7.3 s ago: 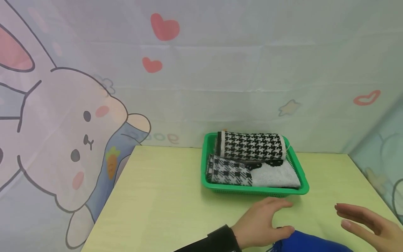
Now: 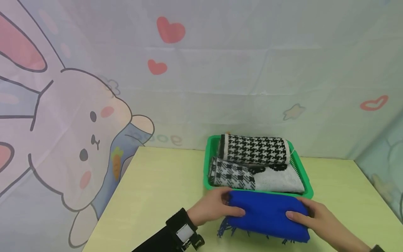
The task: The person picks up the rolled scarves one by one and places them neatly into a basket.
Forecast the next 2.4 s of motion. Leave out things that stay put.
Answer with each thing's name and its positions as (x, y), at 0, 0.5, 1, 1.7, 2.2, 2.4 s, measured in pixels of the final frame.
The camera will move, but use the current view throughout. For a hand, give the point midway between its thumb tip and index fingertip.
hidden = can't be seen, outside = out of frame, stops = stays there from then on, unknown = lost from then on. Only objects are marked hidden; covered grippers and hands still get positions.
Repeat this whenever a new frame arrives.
blue fringed scarf: (268, 215) (261, 200) (257, 186) (254, 174) (253, 169) (252, 169)
left hand: (243, 196) (235, 182) (232, 170) (231, 162) (231, 158) (231, 157)
right hand: (287, 198) (279, 184) (274, 173) (272, 162) (269, 159) (269, 158)

